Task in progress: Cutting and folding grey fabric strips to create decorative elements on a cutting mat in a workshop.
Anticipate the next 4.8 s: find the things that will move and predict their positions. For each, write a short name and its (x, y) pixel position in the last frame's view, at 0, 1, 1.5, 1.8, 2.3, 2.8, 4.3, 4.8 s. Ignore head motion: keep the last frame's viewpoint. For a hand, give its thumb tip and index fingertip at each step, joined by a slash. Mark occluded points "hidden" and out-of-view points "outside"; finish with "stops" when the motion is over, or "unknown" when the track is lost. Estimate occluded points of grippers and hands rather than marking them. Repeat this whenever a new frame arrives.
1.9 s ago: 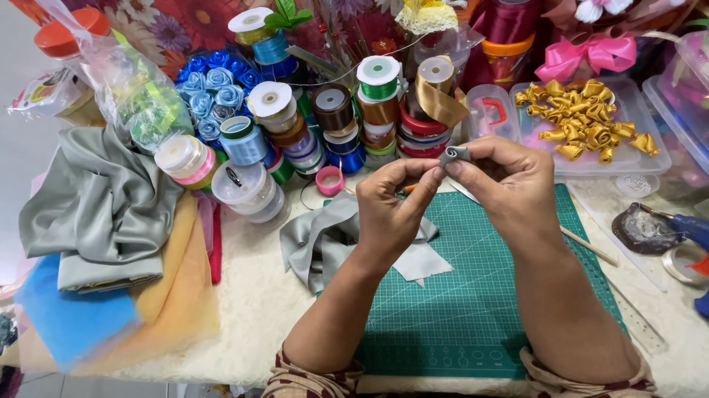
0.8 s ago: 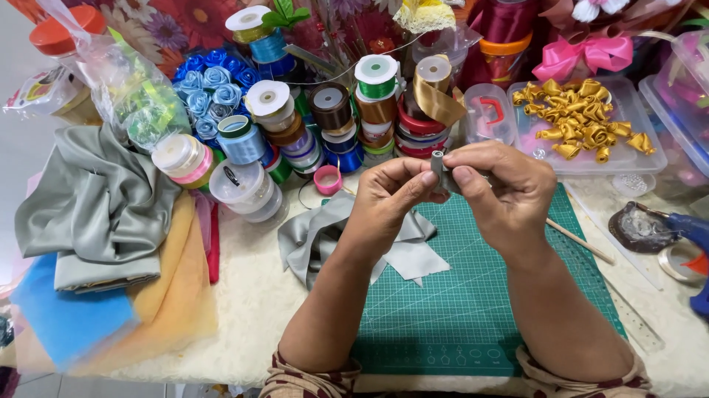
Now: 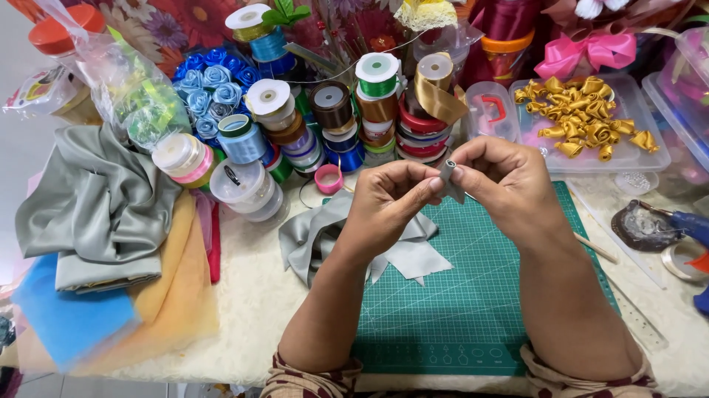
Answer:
small rolled grey fabric bud: (451, 179) (443, 171) (447, 184) (456, 185) (459, 177) (468, 185) (451, 184) (438, 176)
left hand: (442, 181)/(445, 177) (436, 166)/(437, 165) (443, 188)/(445, 183) (449, 195)/(444, 190) (444, 193)/(450, 184) (455, 200)/(455, 191) (444, 185)/(447, 178) (432, 179)/(435, 174)
right hand: (447, 170)/(443, 167) (464, 162)/(447, 164) (448, 184)/(460, 183) (451, 194)/(462, 165) (454, 183)/(464, 154) (462, 192)/(467, 157) (480, 216)/(479, 218) (469, 218)/(476, 221)

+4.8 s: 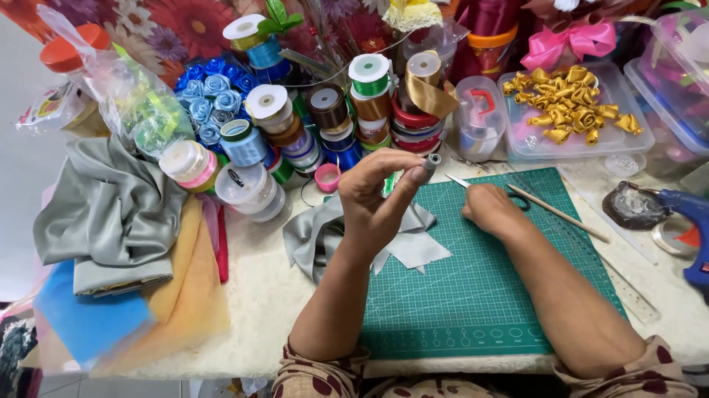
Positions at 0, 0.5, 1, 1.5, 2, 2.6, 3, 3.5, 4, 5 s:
small rolled grey fabric bud: (429, 166) (421, 156) (425, 153) (429, 154) (432, 153) (433, 154) (434, 153) (447, 161) (451, 170) (427, 149)
sewing needle with orange thread: hidden (464, 161) (430, 164) (432, 164) (435, 163) (435, 164) (436, 164) (437, 172) (449, 158) hidden
left hand: (423, 169)/(426, 164) (416, 162)/(418, 164) (418, 162)/(422, 161) (420, 164)/(424, 164) (425, 167)/(427, 162) (424, 167)/(425, 162) (426, 168)/(427, 164) (436, 174)/(435, 171) (445, 172)/(442, 171) (418, 156)/(420, 154)
right hand: (467, 209)/(474, 213) (469, 156)/(464, 144) (439, 168)/(434, 159) (444, 168)/(437, 156) (447, 167)/(439, 157) (446, 169)/(439, 159) (446, 168)/(440, 160) (438, 176)/(457, 138) (463, 155)/(463, 156) unknown

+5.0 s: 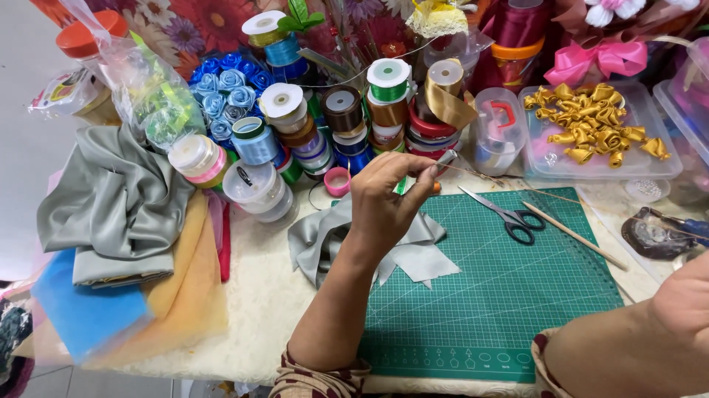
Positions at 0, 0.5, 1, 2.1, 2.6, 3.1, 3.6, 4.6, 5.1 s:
small rolled grey fabric bud: (445, 160) (450, 161) (446, 161) (447, 163) (450, 163) (461, 168) (457, 168) (466, 168) (461, 165)
left hand: (436, 167)/(437, 165) (440, 169)/(442, 167) (437, 168)/(439, 168) (438, 176)/(439, 171) (441, 176)/(442, 171) (448, 180)/(447, 175) (448, 177)/(448, 174) (456, 184)/(453, 178) (462, 183)/(457, 184)

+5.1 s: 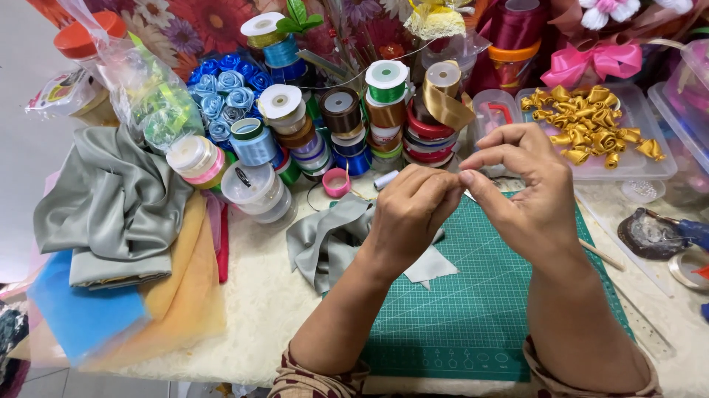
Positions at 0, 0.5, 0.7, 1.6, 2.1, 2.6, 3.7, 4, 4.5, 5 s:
small rolled grey fabric bud: (460, 165) (456, 163) (425, 147) (420, 155) (425, 153) (428, 155) (457, 157) (455, 158) (453, 159) (443, 159)
sewing needle with orange thread: (460, 170) hidden hidden (453, 161) (427, 186) (430, 169) (450, 165) (448, 167) (448, 168) (441, 171)
left hand: (461, 183)/(456, 184) (447, 171)/(443, 169) (417, 157)/(416, 155) (415, 161)/(420, 164) (416, 162)/(420, 162) (417, 162)/(420, 163) (451, 171)/(451, 162) (446, 170)/(446, 164) (443, 169)/(444, 164) (432, 164)/(437, 165)
right hand: (464, 169)/(467, 165) (612, 195)/(602, 192) (688, 237)/(667, 238) (461, 163)/(446, 158) (423, 196)/(426, 162) (432, 178)/(432, 157) (454, 161)/(451, 157) (453, 163)/(467, 141) (449, 164)/(464, 145) (443, 170)/(440, 171)

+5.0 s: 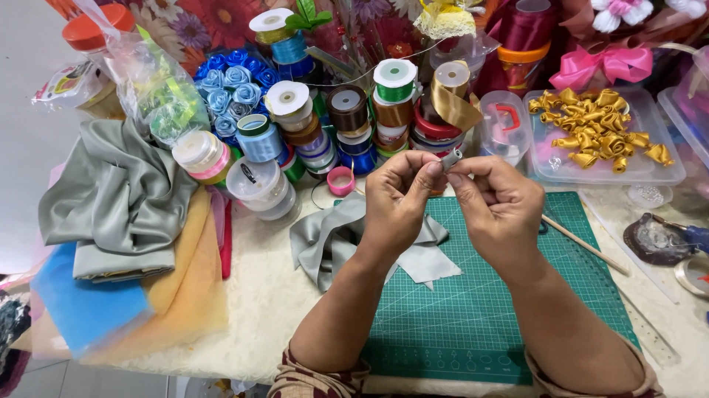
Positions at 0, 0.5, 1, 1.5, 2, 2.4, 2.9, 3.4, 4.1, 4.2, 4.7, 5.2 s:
small rolled grey fabric bud: (451, 159) (457, 181) (440, 173) (440, 153) (464, 185) (434, 151) (446, 160) (445, 159) (451, 156) (452, 156) (448, 153) (472, 216)
sewing needle with orange thread: (449, 171) (461, 184) (453, 178) (445, 172) (458, 178) (439, 172) (439, 182) (453, 189) (444, 169) (443, 168) (447, 171) (462, 179)
left hand: (439, 164)/(444, 165) (445, 182)/(451, 187) (437, 182)/(438, 183) (429, 159)/(434, 162) (452, 187)/(453, 191) (426, 159)/(431, 161) (434, 168)/(436, 169) (437, 168)/(439, 169) (445, 166)/(453, 164) (442, 163)/(451, 166) (436, 159)/(442, 163) (458, 214)/(456, 223)
right hand: (451, 170)/(448, 171) (465, 184)/(460, 183) (445, 176)/(439, 179) (453, 171)/(449, 171) (460, 168)/(451, 169) (443, 174)/(438, 180) (443, 183)/(434, 189) (455, 185)/(445, 197) (447, 167)/(437, 169) (449, 166)/(438, 168) (456, 169)/(447, 172) (466, 180)/(462, 183)

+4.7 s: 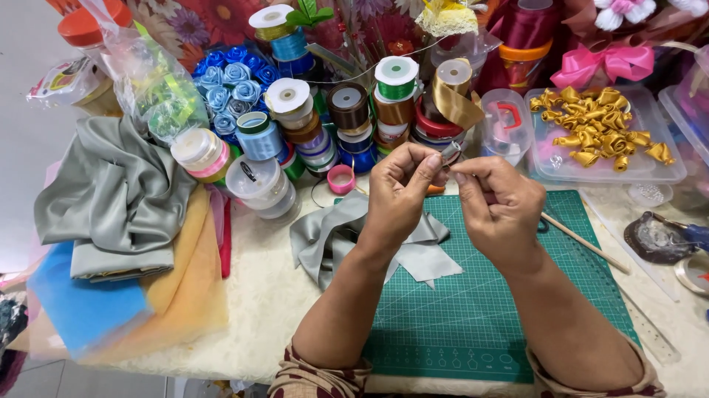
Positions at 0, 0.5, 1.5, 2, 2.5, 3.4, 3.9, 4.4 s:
small rolled grey fabric bud: (450, 151) (474, 215) (400, 131) (432, 139) (448, 146) (451, 143) (450, 148) (459, 153)
sewing needle with orange thread: (449, 169) (464, 177) (521, 128) (478, 173) (448, 165) (451, 162) stops
left hand: (437, 158)/(444, 161) (460, 212)/(458, 222) (390, 143)/(398, 148) (422, 149)/(429, 152) (441, 157)/(446, 151) (443, 159)/(445, 152) (443, 160)/(447, 156) (451, 163)/(456, 161)
right hand: (458, 167)/(448, 170) (468, 178)/(463, 181) (530, 130)/(536, 135) (490, 165)/(501, 164) (451, 166)/(452, 156) (455, 169)/(450, 156) (455, 169)/(452, 157) (457, 173)/(458, 161)

